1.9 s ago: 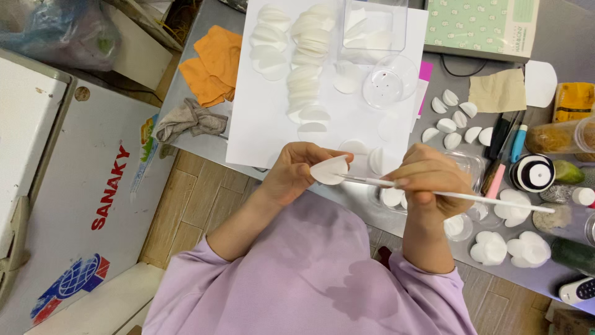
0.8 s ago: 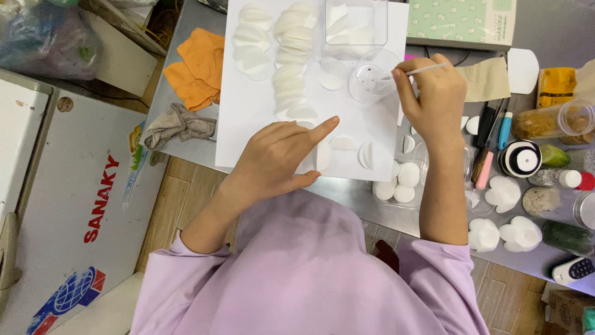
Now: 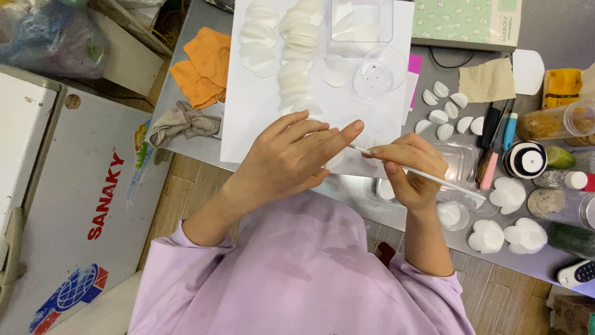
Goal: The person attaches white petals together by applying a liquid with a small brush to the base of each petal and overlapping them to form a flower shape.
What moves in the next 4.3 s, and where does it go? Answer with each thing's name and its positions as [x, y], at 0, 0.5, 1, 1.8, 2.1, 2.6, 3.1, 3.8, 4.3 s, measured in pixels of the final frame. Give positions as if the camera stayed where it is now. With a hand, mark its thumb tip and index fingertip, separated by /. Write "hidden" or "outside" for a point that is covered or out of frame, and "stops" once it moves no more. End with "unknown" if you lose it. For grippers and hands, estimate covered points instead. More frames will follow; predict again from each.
thin white paintbrush: [416, 171] [444, 182] [399, 178] [408, 181] [403, 178] [395, 164] [399, 164] [393, 164] [392, 164]
layered white petal piece: [341, 164] [355, 173] [366, 181] [370, 175] [367, 172] [360, 147] [362, 147] [359, 147] [362, 142]
thin round white petal: hidden hidden hidden hidden [327, 86] [358, 142] [357, 141] [358, 144] [362, 140]
left hand: [324, 164]/[358, 125] [331, 177]/[357, 133] [337, 119]/[339, 106] [330, 79]/[337, 72] [329, 84]/[321, 82] [345, 141]/[343, 143] [345, 139]/[341, 143] [349, 145]/[341, 150] [354, 149]/[349, 149]
right hand: [380, 158]/[375, 152] [418, 175]/[400, 161] [370, 181]/[384, 176] [381, 174]/[392, 172] [377, 171]/[389, 167] [365, 150]/[377, 145] [369, 152]/[381, 149] [365, 150]/[377, 147] [365, 151]/[375, 147]

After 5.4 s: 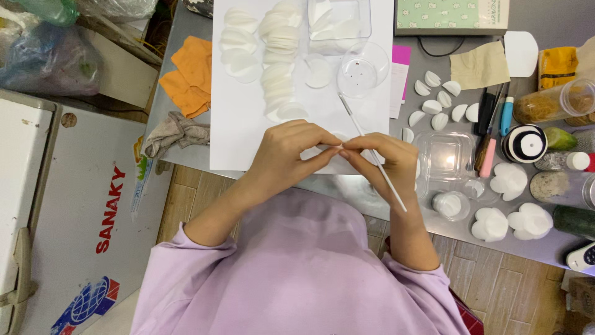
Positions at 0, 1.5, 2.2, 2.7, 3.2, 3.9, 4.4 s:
thin white paintbrush: [373, 153] [403, 185] [396, 174] [391, 173] [386, 164] stops
layered white petal piece: [338, 145] [320, 145] [356, 177] [353, 176] [342, 153] [340, 148] [345, 143]
thin round white petal: [318, 73] [318, 73] hidden hidden [336, 133] [340, 147] [346, 143]
left hand: [334, 150]/[338, 143] [309, 138]/[315, 134] [320, 88]/[327, 81] [312, 89]/[311, 76] [329, 123]/[321, 127] [333, 141]/[325, 146] [338, 149]/[331, 152]
right hand: [348, 150]/[354, 139] [377, 182]/[372, 171] [365, 172]/[378, 167] [363, 170]/[374, 162] [353, 154]/[363, 146] [349, 149]/[358, 141] [351, 147]/[359, 141]

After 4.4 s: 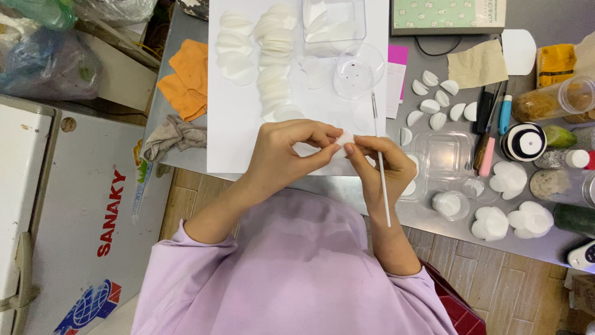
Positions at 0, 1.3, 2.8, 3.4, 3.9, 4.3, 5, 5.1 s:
thin white paintbrush: [381, 159] [377, 161] [416, 168] [386, 161] [381, 153] [396, 153] [362, 173] [367, 173]
layered white petal piece: [343, 141] [342, 146] [314, 163] stops
folded white petal: [239, 72] [239, 72] [239, 72] hidden hidden hidden [322, 153] [326, 154]
left hand: [335, 147]/[328, 150] [341, 146]/[329, 138] [309, 84]/[303, 65] [239, 66]/[230, 46] [237, 68]/[228, 61] [273, 135]/[272, 124] [296, 139]/[290, 117] [283, 128]/[282, 102]
right hand: [349, 145]/[357, 139] [342, 155]/[353, 145] [403, 151]/[399, 149] [375, 142]/[375, 129] [367, 142]/[370, 129] [384, 142]/[382, 133] [336, 159]/[340, 152] [342, 159]/[346, 153]

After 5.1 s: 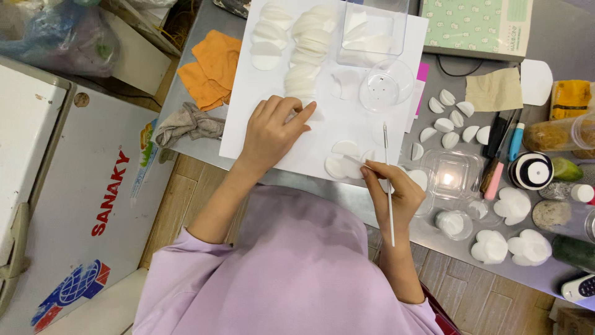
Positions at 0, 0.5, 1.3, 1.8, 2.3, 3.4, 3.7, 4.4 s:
thin white paintbrush: [389, 184] [388, 177] [384, 179] [378, 179] [397, 176] [391, 186] [440, 70] [464, 183]
folded white petal: [353, 161] [351, 157] [350, 159] [354, 184] [368, 167] [338, 173] [319, 167] [328, 164]
left hand: [309, 130]/[313, 105] [315, 142]/[314, 138] [340, 162]/[351, 137] [343, 173]/[356, 161] [356, 188]/[359, 179] [325, 181]/[339, 164] [302, 168]/[322, 159] [302, 155]/[327, 158]
right hand: [365, 168]/[370, 162] [363, 161]/[370, 151] [361, 167]/[361, 160] [377, 184]/[363, 173] [372, 171]/[381, 164] [370, 190]/[369, 163] [413, 71]/[416, 76] [429, 186]/[410, 168]

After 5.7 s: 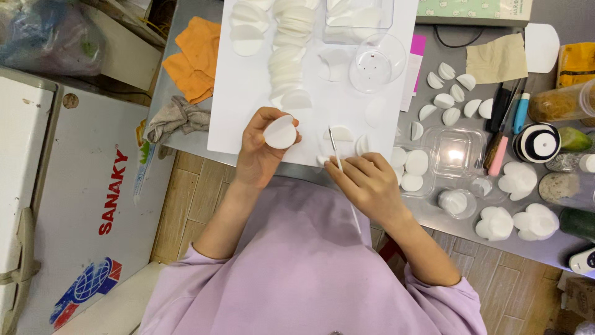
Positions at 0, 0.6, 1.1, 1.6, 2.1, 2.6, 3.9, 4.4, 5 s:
thin white paintbrush: [345, 181] [369, 192] [368, 193] [379, 183] [370, 174] [381, 154] [403, 176] [392, 157] [444, 164]
layered white petal piece: [324, 161] [331, 178] [331, 179] [336, 169] [324, 171] [335, 149] [317, 152] [333, 165] [418, 153]
folded white petal: [280, 132] [332, 172] [332, 172] [336, 167] hidden hidden hidden hidden hidden
left hand: [259, 135]/[280, 115] [313, 181]/[328, 160] [318, 187]/[328, 162] [326, 175]/[334, 157] [329, 172]/[332, 161] [329, 157]/[326, 152] [309, 146]/[316, 134] [323, 151]/[333, 140] [345, 17]/[344, 5]
right hand: [332, 167]/[330, 160] [345, 187]/[348, 190] [342, 188]/[346, 192] [345, 171]/[350, 176] [338, 167]/[346, 167] [348, 151]/[355, 132] [375, 168]/[366, 154] [370, 179]/[371, 152] [428, 157]/[439, 151]

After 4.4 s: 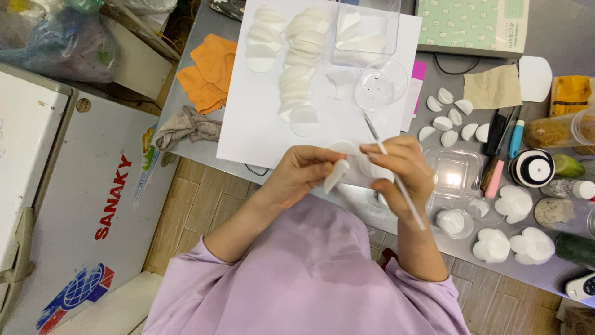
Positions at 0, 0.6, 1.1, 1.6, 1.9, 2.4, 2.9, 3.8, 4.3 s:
thin white paintbrush: [392, 169] [442, 178] [446, 182] [447, 183] [453, 187] [450, 190] [444, 194] [416, 191] [408, 189]
layered white petal piece: [336, 175] [417, 167] [420, 169] [421, 169] [427, 174] [424, 174] [420, 177] [388, 179] [366, 162]
small bunch of white petals: hidden hidden hidden hidden [378, 29] [341, 115] [349, 121] [355, 114] [355, 114]
thin round white petal: hidden hidden hidden hidden hidden hidden hidden [330, 100] [358, 142]
left hand: [327, 162]/[337, 151] [353, 39]/[352, 28] [342, 29]/[345, 19] [355, 47]/[356, 39] [358, 29]/[364, 18] [333, 111]/[336, 95] [346, 118]/[344, 91] [335, 108]/[334, 100] [351, 131]/[351, 131]
right hand: [371, 189]/[372, 164] [427, 171]/[437, 166] [431, 172]/[441, 168] [430, 175]/[439, 169] [436, 176]/[446, 172] [433, 178]/[442, 173] [428, 180]/[438, 176] [398, 181]/[408, 175] [377, 166]/[398, 168]

